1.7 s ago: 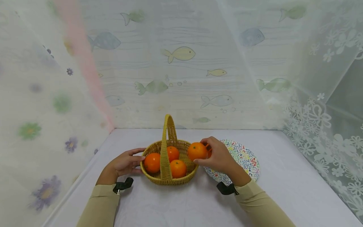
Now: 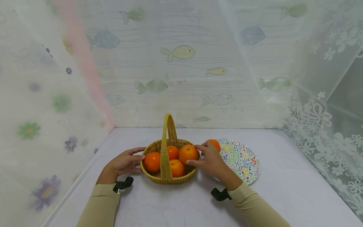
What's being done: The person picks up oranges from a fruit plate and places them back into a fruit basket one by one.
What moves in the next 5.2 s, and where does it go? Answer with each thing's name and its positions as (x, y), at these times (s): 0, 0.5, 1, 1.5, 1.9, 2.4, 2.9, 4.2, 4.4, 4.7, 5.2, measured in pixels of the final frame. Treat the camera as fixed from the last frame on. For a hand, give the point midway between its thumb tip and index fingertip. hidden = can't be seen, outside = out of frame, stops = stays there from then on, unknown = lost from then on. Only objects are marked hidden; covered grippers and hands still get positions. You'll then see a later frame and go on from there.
orange: (213, 147) (213, 147) (213, 147) (213, 147) (211, 147) (212, 147) (212, 148) (211, 144) (210, 143) (208, 142) (202, 143)
right hand: (188, 155) (188, 155) (188, 156) (191, 153) (206, 143) (207, 145) (208, 146) (207, 143) (207, 143) (205, 142) (199, 141)

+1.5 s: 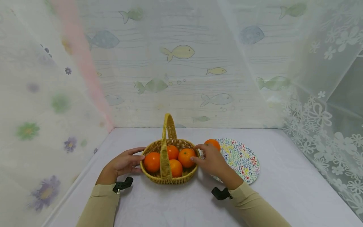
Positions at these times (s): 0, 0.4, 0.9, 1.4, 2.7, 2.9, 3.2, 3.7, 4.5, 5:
orange: (212, 147) (211, 147) (212, 147) (211, 147) (211, 144) (210, 143) (208, 142) (202, 143) (197, 146) (190, 146)
right hand: (191, 153) (206, 142) (207, 145) (208, 146) (207, 143) (207, 143) (204, 142) (198, 141) (194, 146) (187, 146)

